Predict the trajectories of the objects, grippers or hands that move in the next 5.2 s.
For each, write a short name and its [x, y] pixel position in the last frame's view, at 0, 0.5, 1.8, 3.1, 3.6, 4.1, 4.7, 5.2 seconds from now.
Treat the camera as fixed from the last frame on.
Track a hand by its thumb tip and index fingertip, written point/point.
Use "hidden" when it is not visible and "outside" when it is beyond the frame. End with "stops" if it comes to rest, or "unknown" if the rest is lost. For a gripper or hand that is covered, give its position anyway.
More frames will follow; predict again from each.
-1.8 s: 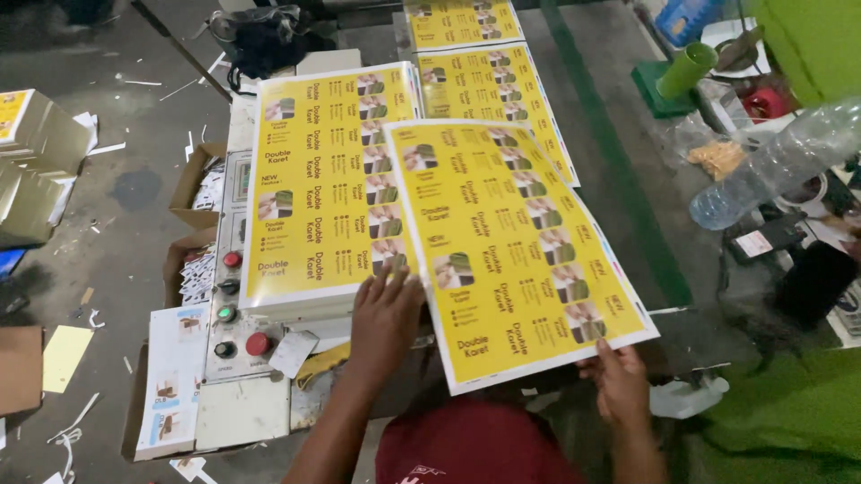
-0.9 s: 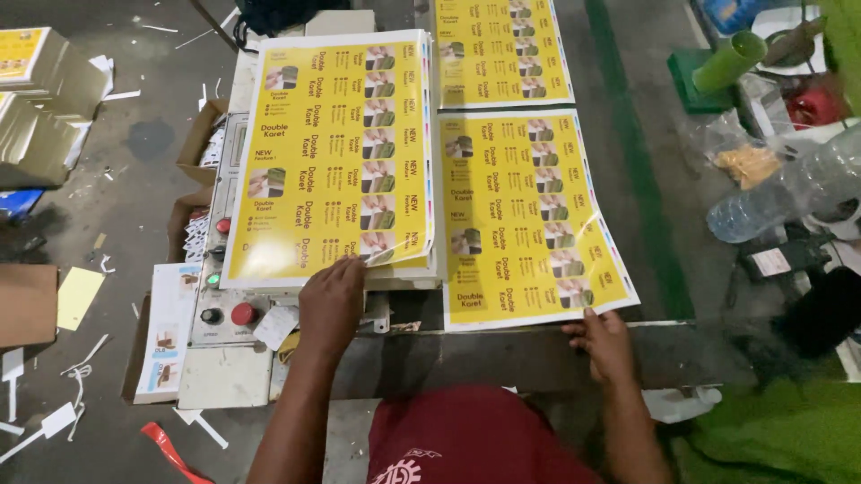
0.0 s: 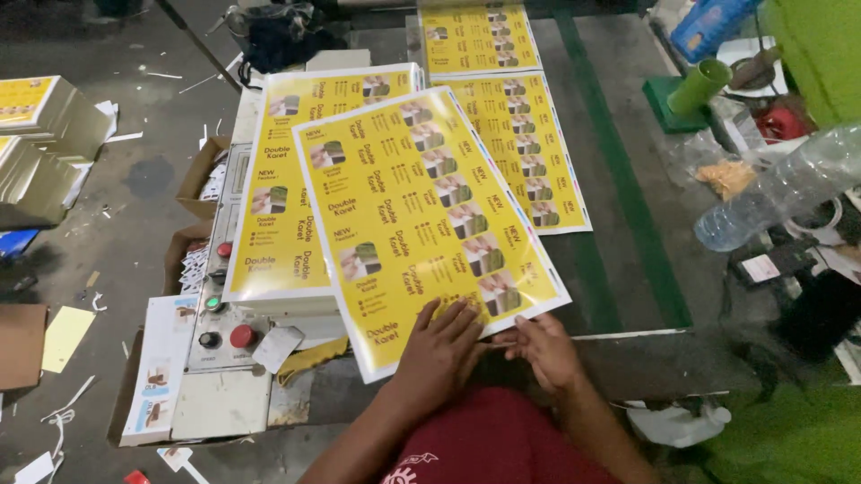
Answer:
yellow printed sheet: [424, 226] [538, 241] [500, 66] [500, 66] [500, 66] [500, 66] [500, 66] hidden
yellow printed sheet: [282, 188] [282, 188] [382, 181] [535, 247] [518, 205] [501, 69] stops
yellow printed sheet: hidden hidden [262, 174] [344, 168] [340, 174] [412, 212] [519, 225] [549, 244]
yellow printed sheet: hidden hidden hidden hidden hidden [277, 189] [277, 189] [348, 169]
left hand: [477, 347]/[476, 323] [396, 303]/[370, 265] [438, 309]/[441, 292] [356, 275]/[356, 268] [358, 276]/[358, 269] [488, 326]/[489, 306] [390, 285]/[370, 254] [360, 278]/[362, 264]
right hand: [521, 320]/[511, 310] [618, 355]/[613, 345] [547, 326]/[541, 309] [612, 349]/[609, 343] [590, 297]/[590, 291] [512, 332]/[501, 317] [611, 334]/[606, 326] [619, 354]/[613, 345]

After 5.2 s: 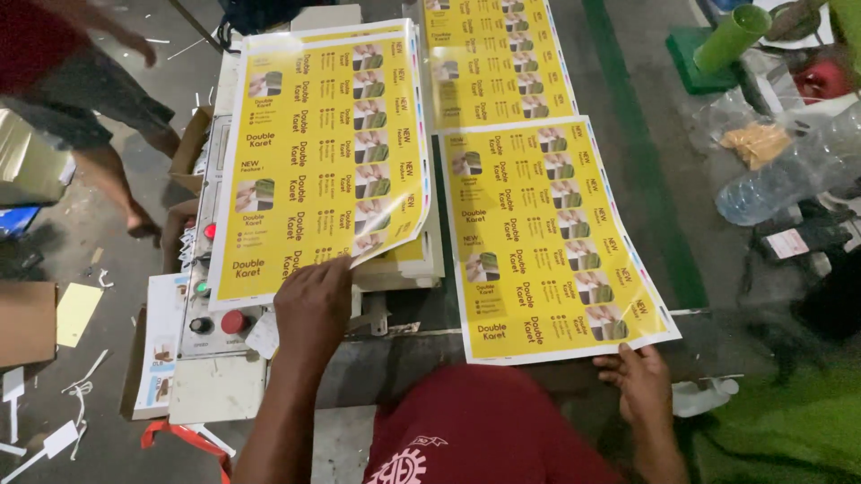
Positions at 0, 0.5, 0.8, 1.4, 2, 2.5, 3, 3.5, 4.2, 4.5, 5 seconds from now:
yellow printed sheet: [549, 239] [527, 196] [488, 49] [488, 49] [488, 49] [488, 49] [488, 49] [488, 49] hidden hidden hidden
yellow printed sheet: [327, 159] [329, 168] [322, 178] [445, 207] [538, 225] [513, 213] [455, 43] stops
yellow printed sheet: hidden hidden [277, 159] [277, 159] [277, 159] [299, 163] [291, 192] [404, 216] [528, 235] [520, 231] [467, 45]
yellow printed sheet: hidden hidden hidden hidden hidden hidden [211, 211] [211, 211] [317, 155] [320, 162] [313, 181]
left hand: [345, 275]/[347, 261] [353, 273]/[352, 262] [361, 291]/[364, 270] [442, 311]/[439, 280] [356, 289]/[354, 258] [342, 275]/[342, 264] [379, 297]/[382, 276] [463, 328]/[459, 294] [342, 288]/[344, 260] [337, 272]/[336, 263] [346, 289]/[347, 271]
right hand: [623, 345]/[618, 335] [589, 290]/[583, 285] [575, 304]/[577, 288] [562, 310]/[553, 299] [623, 337]/[617, 328] [592, 319]/[587, 313] [572, 306]/[570, 291] [545, 303]/[535, 295] [626, 333]/[622, 327] [608, 332]/[603, 326] [588, 292]/[594, 280]

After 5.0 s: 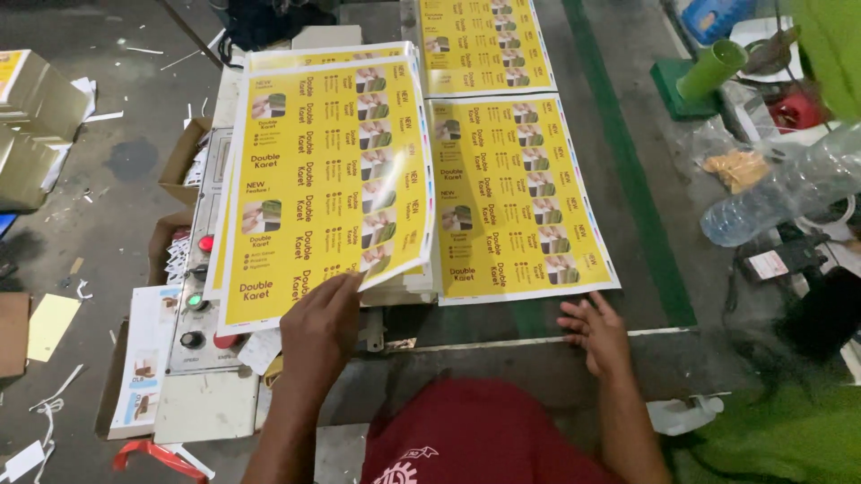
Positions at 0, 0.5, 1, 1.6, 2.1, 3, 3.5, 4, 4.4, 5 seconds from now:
yellow printed sheet: [330, 188] [423, 225] [522, 231] [539, 246] [493, 63] stops
yellow printed sheet: [323, 55] [323, 55] [323, 55] [332, 170] [336, 189] [496, 227] [551, 239] [531, 226] [499, 62] [499, 62]
yellow printed sheet: hidden hidden hidden hidden hidden [314, 168] [335, 166] [334, 173] [332, 193] [453, 224]
left hand: [354, 295]/[355, 277] [488, 349]/[490, 318] [374, 293]/[346, 253] [344, 277]/[344, 266] [360, 290]/[362, 272] [401, 291]/[396, 268] [374, 297]/[360, 268] [359, 279]/[357, 272] [376, 302]/[377, 282] [452, 321]/[446, 293]
right hand: [583, 303]/[588, 291] [515, 325]/[504, 316] [607, 338]/[603, 327] [602, 349]/[598, 340] [583, 297]/[582, 292] [591, 329]/[585, 319] [615, 350]/[611, 342] [584, 321]/[578, 315] [574, 320]/[576, 305] [564, 317]/[556, 310]

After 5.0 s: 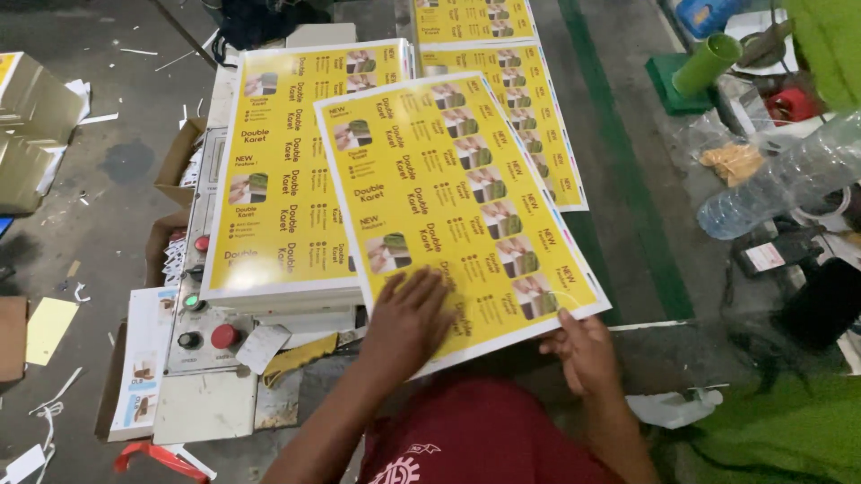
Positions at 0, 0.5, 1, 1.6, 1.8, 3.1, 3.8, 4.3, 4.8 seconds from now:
yellow printed sheet: [451, 218] [548, 233] [534, 235] [516, 167] [516, 167] [516, 167] [516, 167] [516, 167] hidden
yellow printed sheet: [282, 172] [282, 172] [330, 165] [333, 185] [380, 210] [530, 241] [479, 59] stops
yellow printed sheet: hidden hidden hidden [220, 226] [220, 226] [327, 166] [330, 198] [431, 219] [520, 233]
left hand: [451, 318]/[445, 289] [382, 302]/[354, 261] [343, 273]/[341, 265] [369, 297]/[369, 279] [449, 325]/[451, 305] [343, 278]/[345, 267] [378, 306]/[379, 285] [486, 340]/[481, 310] [381, 298]/[355, 261]
right hand: [564, 312]/[556, 306] [626, 337]/[622, 327] [603, 338]/[597, 332] [578, 316]/[577, 301] [522, 331]/[513, 311] [611, 353]/[605, 344] [572, 316]/[567, 303] [531, 316]/[520, 310] [614, 335]/[608, 328]

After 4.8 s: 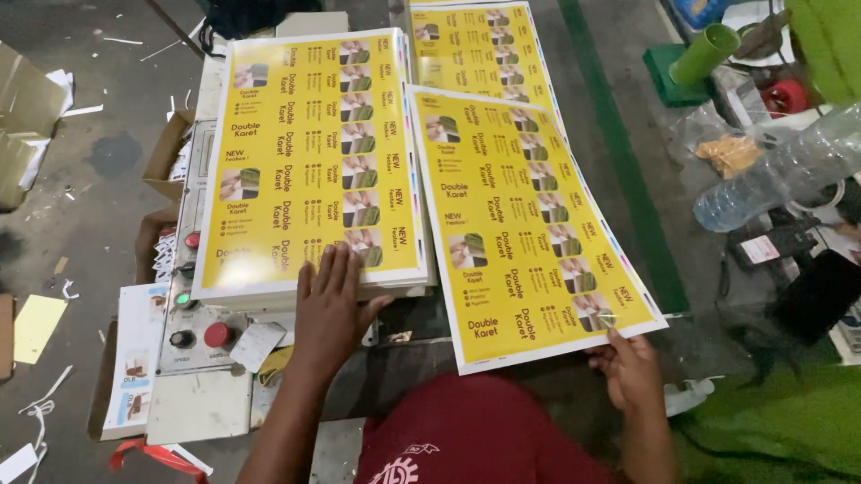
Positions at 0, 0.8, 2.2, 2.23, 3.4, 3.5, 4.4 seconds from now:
yellow printed sheet: [522, 229] [518, 201] [474, 51] [474, 51] [474, 51] [474, 51] hidden
yellow printed sheet: [312, 159] [339, 163] [531, 228] [538, 228] [511, 166] stops
yellow printed sheet: hidden hidden [319, 158] [319, 158] [355, 215] [379, 229] [541, 232]
left hand: [381, 294]/[354, 256] [355, 274]/[353, 263] [382, 301]/[349, 260] [379, 301]/[350, 262] [424, 321]/[425, 305] [462, 335]/[461, 320] [372, 297]/[359, 266]
right hand: [613, 331]/[607, 324] [580, 292]/[575, 289] [620, 332]/[615, 323] [621, 334]/[616, 325] [544, 329]/[536, 313] [518, 337]/[507, 319] [617, 339]/[610, 331]

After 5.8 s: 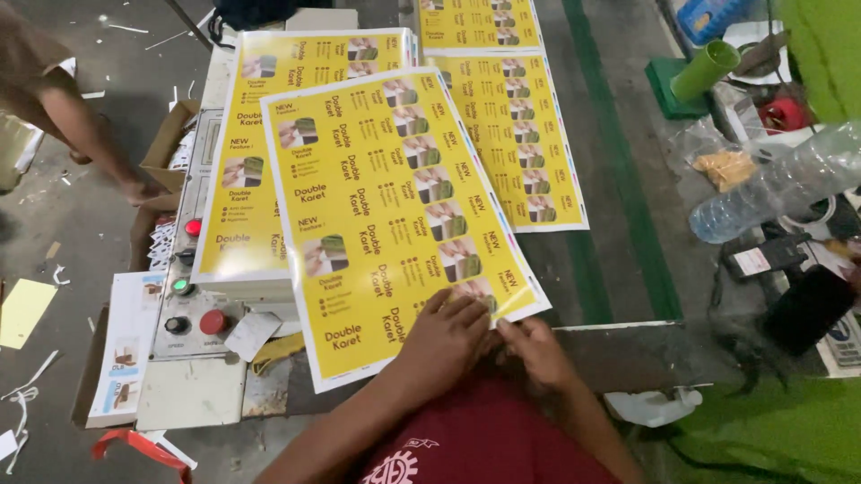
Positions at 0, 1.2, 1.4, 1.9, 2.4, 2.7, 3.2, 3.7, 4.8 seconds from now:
yellow printed sheet: [401, 222] [530, 225] [521, 207] [477, 41] stops
yellow printed sheet: [246, 161] [324, 146] [326, 154] [353, 195] [425, 212] [504, 206] [540, 240] [512, 189] [498, 58]
yellow printed sheet: hidden hidden hidden [226, 164] [226, 164] [226, 164] [320, 138] [322, 154] [461, 207]
left hand: [485, 337]/[483, 317] [347, 252]/[346, 246] [356, 257]/[353, 253] [420, 309]/[422, 292] [469, 331]/[466, 306] [380, 273]/[371, 248] [361, 279]/[363, 261] [362, 278]/[363, 263] [413, 291]/[406, 264]
right hand: [505, 325]/[493, 323] [602, 332]/[594, 329] [585, 305]/[579, 301] [541, 317]/[534, 301] [554, 306]/[542, 302] [606, 311]/[600, 304] [621, 336]/[614, 330] [578, 281]/[572, 281] [583, 306]/[576, 300]

